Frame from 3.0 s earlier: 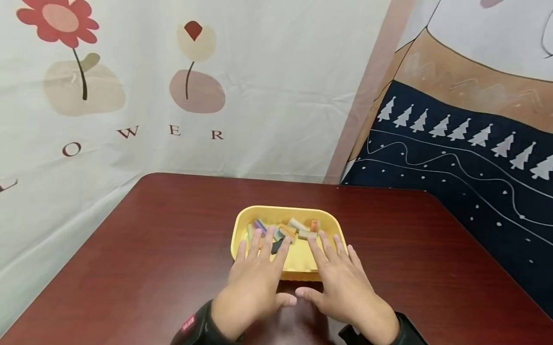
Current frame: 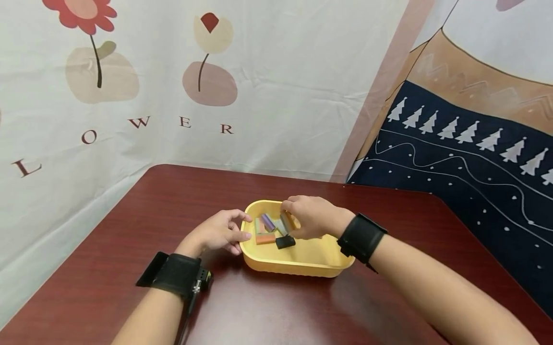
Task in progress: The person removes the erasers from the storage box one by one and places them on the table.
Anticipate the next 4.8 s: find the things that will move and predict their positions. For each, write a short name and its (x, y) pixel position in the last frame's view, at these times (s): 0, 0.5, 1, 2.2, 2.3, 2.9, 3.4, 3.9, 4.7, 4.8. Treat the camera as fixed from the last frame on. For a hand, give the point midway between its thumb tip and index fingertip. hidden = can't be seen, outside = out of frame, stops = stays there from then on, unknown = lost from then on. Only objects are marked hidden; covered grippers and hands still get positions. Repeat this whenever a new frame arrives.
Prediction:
grey and yellow-orange eraser: (288, 222) (273, 273) (263, 296) (256, 291) stops
right hand: (288, 228) (272, 277) (266, 307) (256, 298) (256, 298) (255, 297) (253, 291) (256, 291) (265, 261) (272, 251)

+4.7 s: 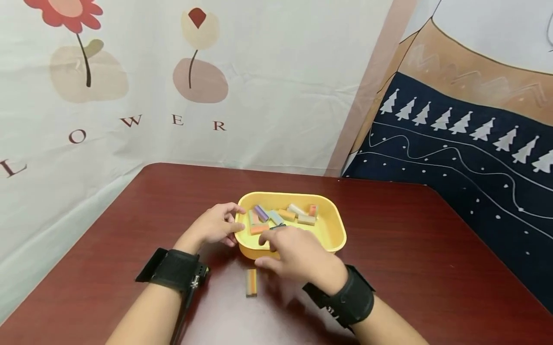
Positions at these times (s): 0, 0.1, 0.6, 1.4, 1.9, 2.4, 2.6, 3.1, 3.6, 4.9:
black eraser: (277, 227) (277, 227) (277, 227) (275, 230) (275, 229) (274, 230) (275, 230) (276, 219) (278, 225) (268, 277)
right hand: (259, 256) (265, 246) (281, 223) (280, 233) (281, 234) (281, 233) (282, 232) (281, 223) (277, 227) (267, 280)

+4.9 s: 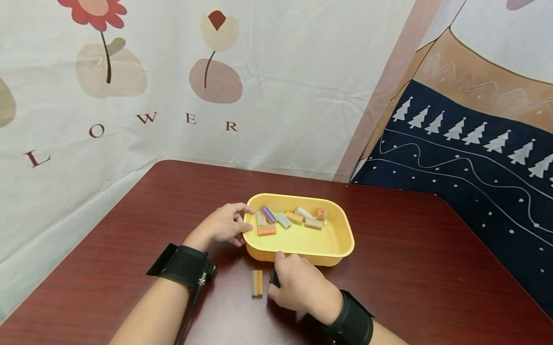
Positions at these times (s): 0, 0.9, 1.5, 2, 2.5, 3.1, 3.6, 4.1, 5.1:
right hand: (274, 282) (278, 289) (276, 295) (277, 289) (284, 261) (305, 224) (314, 219) (316, 222) (311, 224)

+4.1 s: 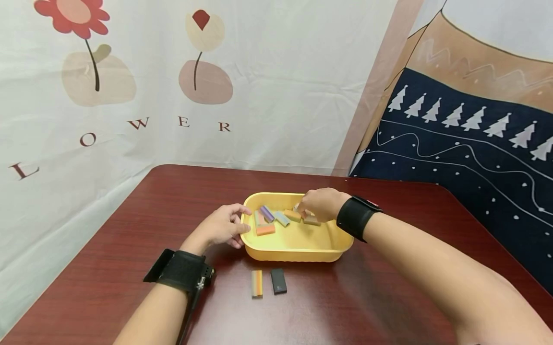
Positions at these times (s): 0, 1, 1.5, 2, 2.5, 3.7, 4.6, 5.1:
beige and grey eraser: (311, 220) (306, 220) (307, 221) (306, 219) (305, 217) (295, 278) (301, 282) (301, 282)
right hand: (313, 219) (309, 222) (309, 223) (309, 222) (302, 218) (296, 281) (302, 286) (300, 289)

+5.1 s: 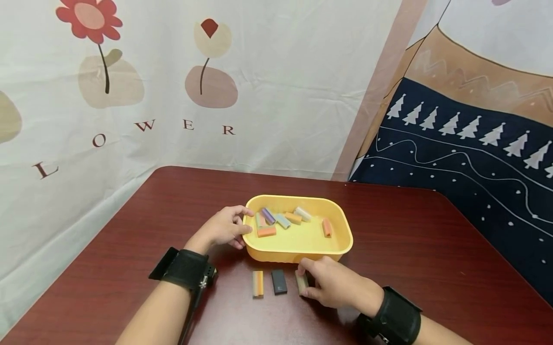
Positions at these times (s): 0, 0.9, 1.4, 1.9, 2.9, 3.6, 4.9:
right hand: (300, 288) (311, 264) (319, 234) (323, 229) (325, 230) (326, 229) (321, 245)

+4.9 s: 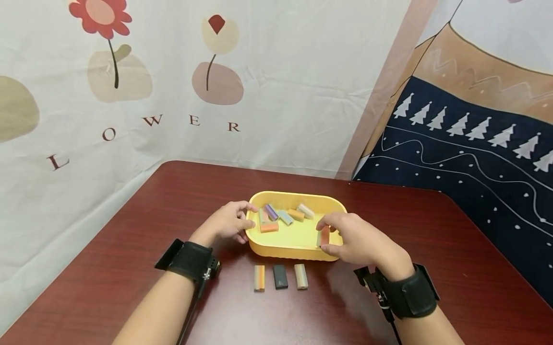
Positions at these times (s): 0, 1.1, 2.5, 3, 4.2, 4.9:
coral and green eraser: (323, 236) (318, 275) (318, 281) stops
right hand: (323, 243) (325, 282) (329, 286) (335, 284) (333, 241) (321, 222)

